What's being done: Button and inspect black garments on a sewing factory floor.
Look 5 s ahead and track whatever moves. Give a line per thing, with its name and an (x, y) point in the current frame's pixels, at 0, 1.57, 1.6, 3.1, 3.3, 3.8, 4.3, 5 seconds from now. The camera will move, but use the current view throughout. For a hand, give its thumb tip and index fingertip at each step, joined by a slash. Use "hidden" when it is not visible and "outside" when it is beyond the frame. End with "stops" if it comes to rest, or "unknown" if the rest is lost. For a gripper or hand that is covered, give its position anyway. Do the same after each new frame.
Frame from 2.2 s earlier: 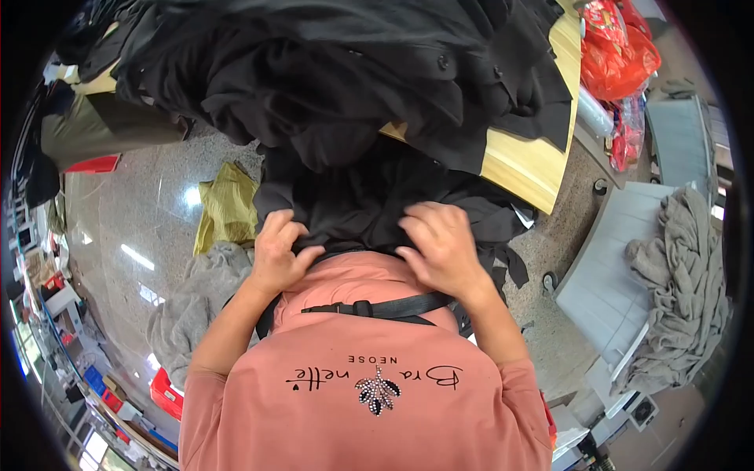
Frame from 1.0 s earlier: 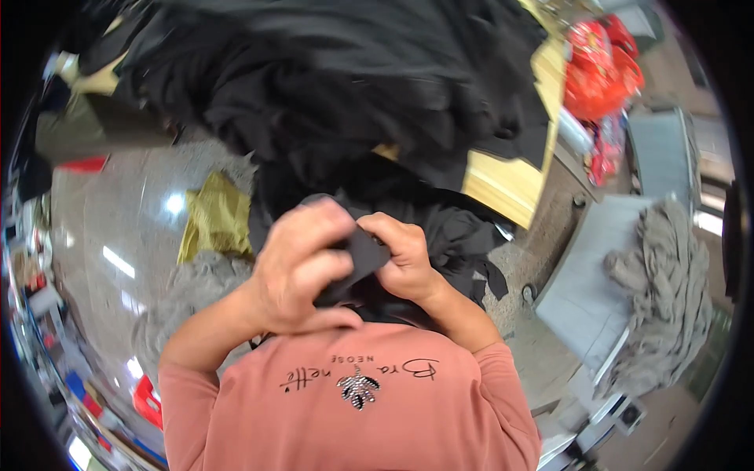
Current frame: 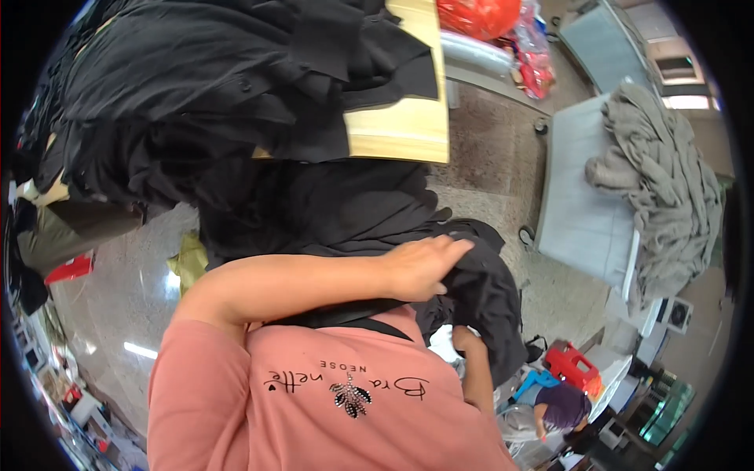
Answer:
black buttoned garment: (324, 218) (288, 236) (289, 235) (275, 227) (284, 226) (313, 214) (320, 214) (299, 219)
left hand: (437, 283)/(459, 253) (242, 320)/(230, 308) (242, 336)/(233, 325) (245, 260)/(232, 248) (255, 257)/(228, 235) (294, 242)/(302, 227) (298, 229)/(304, 217) (289, 257)/(292, 250)
right hand: (454, 332)/(459, 321) (340, 225)/(318, 209) (341, 226)/(320, 211) (341, 195)/(335, 185) (309, 252)/(302, 239) (307, 252)/(303, 246) (313, 249)/(306, 242) (301, 258)/(283, 249)

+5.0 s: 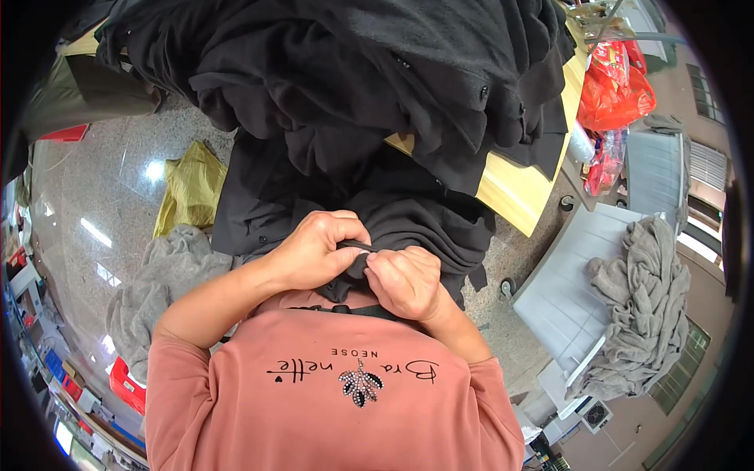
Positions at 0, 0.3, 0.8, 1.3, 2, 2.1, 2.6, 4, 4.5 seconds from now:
black buttoned garment: (401, 230) (403, 232) (404, 230) (402, 229) (400, 226) (400, 223) (396, 222) (362, 214) (381, 216)
left hand: (358, 254)/(363, 247) (363, 270)/(359, 266) (360, 253)/(363, 255) (365, 250)/(364, 252) (357, 246)/(363, 242) (357, 246)/(361, 241) (355, 248)/(358, 244) (334, 193)/(334, 186) (333, 204)/(331, 199)
right hand: (373, 262)/(371, 253) (372, 272)/(371, 265) (372, 260)/(372, 255) (377, 260)/(371, 253) (374, 255)/(370, 248) (374, 252)/(370, 244) (367, 249)/(368, 239) (395, 217)/(375, 200) (362, 279)/(350, 265)

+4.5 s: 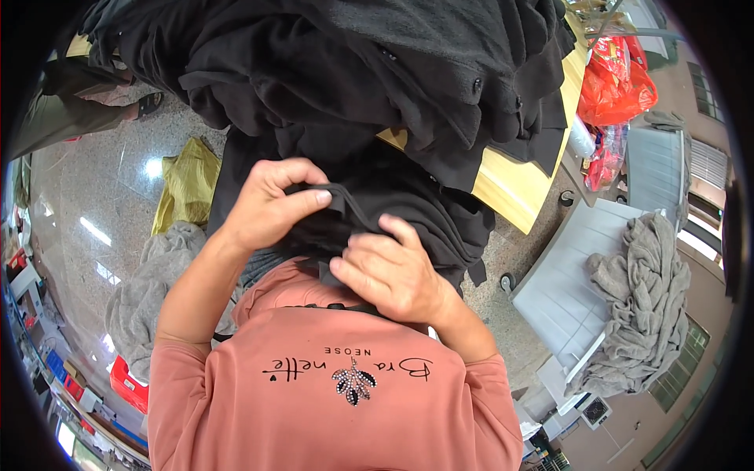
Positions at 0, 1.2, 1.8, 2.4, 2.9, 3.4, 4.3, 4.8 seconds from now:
black buttoned garment: (377, 212) (391, 218) (393, 213) (415, 220) (439, 219) (446, 219) (390, 230) (403, 224)
left hand: (328, 199)/(326, 195) (347, 238)/(354, 236) (341, 238)/(345, 231) (324, 204)/(329, 201) (377, 182)/(374, 179) (382, 184)/(381, 175) (369, 199)/(372, 198) (363, 195)/(367, 193)
right hand: (358, 276)/(345, 262) (366, 253)/(359, 243) (363, 242)/(353, 234) (339, 221)/(343, 217) (376, 197)/(383, 194) (390, 189)/(398, 188) (416, 228)/(422, 215) (381, 256)/(380, 244)

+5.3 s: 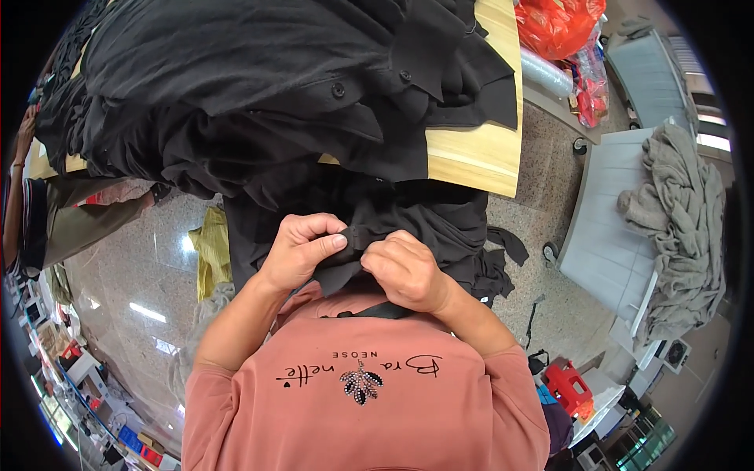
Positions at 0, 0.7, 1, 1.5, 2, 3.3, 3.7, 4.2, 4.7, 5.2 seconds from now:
black buttoned garment: (383, 226) (387, 225) (386, 225) (391, 228) (391, 225) (448, 281) (496, 301) (470, 328) hidden hidden
black buttoned garment: hidden hidden hidden hidden hidden hidden hidden (380, 231) (349, 234) (348, 223)
left hand: (346, 242)/(349, 242) (352, 259)/(350, 256) (350, 259)/(349, 260) (344, 267)/(341, 263) (347, 269)/(348, 262) (427, 365)/(444, 363) (481, 398)/(482, 391) (431, 288)/(435, 281) (272, 297)/(247, 272) (293, 246)/(292, 229)
right hand: (371, 265)/(369, 262) (365, 274)/(360, 269) (362, 273)/(355, 267) (356, 271)/(355, 269) (362, 271)/(364, 261) (381, 258)/(389, 230) (537, 322)/(560, 316) (456, 343)/(474, 325) (481, 241)/(485, 230) (329, 262)/(321, 253)

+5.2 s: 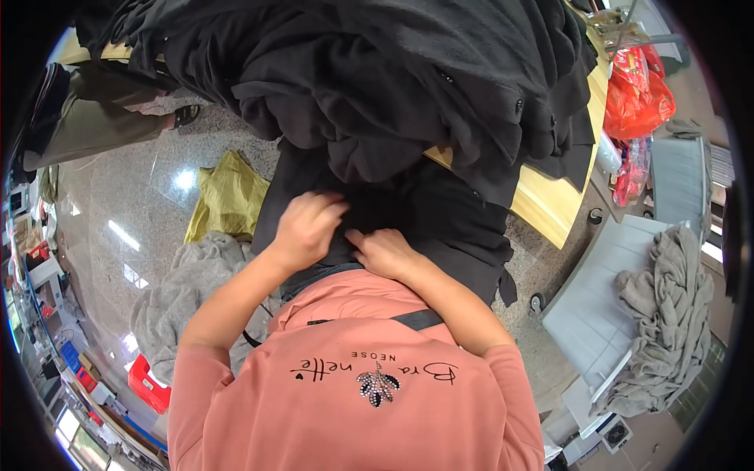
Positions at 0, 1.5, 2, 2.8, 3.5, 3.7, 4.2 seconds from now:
black buttoned garment: (395, 218) (419, 238) (417, 238) (417, 237) (414, 231) stops
left hand: (334, 222)/(341, 205) (407, 272)/(413, 267) (400, 275)/(402, 271) (395, 269)/(398, 268) (394, 275)/(395, 269) (392, 272)/(395, 265) (387, 262)/(391, 259)
right hand: (359, 250)/(353, 238) (408, 287)/(400, 281) (404, 294)/(403, 284) (414, 279)/(407, 268) (410, 278)/(408, 271) (409, 277)/(406, 268) (400, 270)/(396, 259)

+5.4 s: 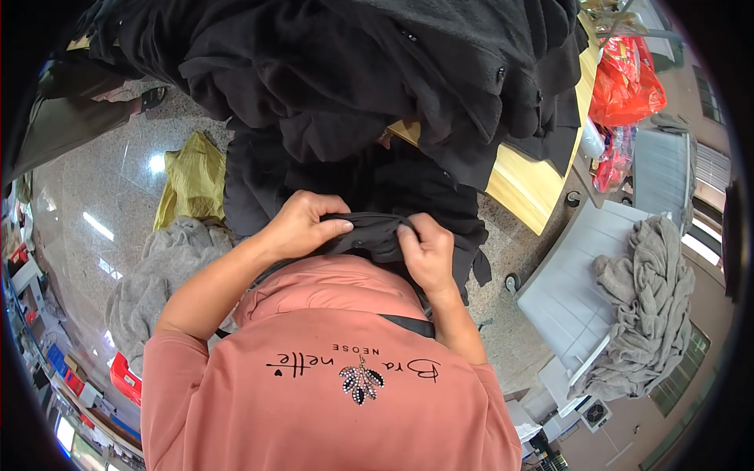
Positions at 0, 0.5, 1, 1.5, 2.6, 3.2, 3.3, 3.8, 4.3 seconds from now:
black buttoned garment: (375, 221) (374, 209) (373, 210) (372, 211) (368, 208) (370, 205) (371, 205) (371, 203) (369, 217)
left hand: (349, 227)/(348, 223) (338, 227)/(337, 228) (322, 240)/(321, 236) (322, 249)/(325, 246) (343, 241)/(347, 238) (344, 235)/(349, 232) (344, 234)/(349, 231) (345, 226)/(346, 224) (341, 217)/(339, 211)
right hand: (406, 227)/(406, 223) (355, 246)/(349, 240) (358, 242)/(356, 237) (361, 246)/(356, 240) (362, 249)/(355, 244) (360, 239)/(357, 232) (360, 237)/(359, 229) (365, 226)/(368, 228) (394, 222)/(397, 217)

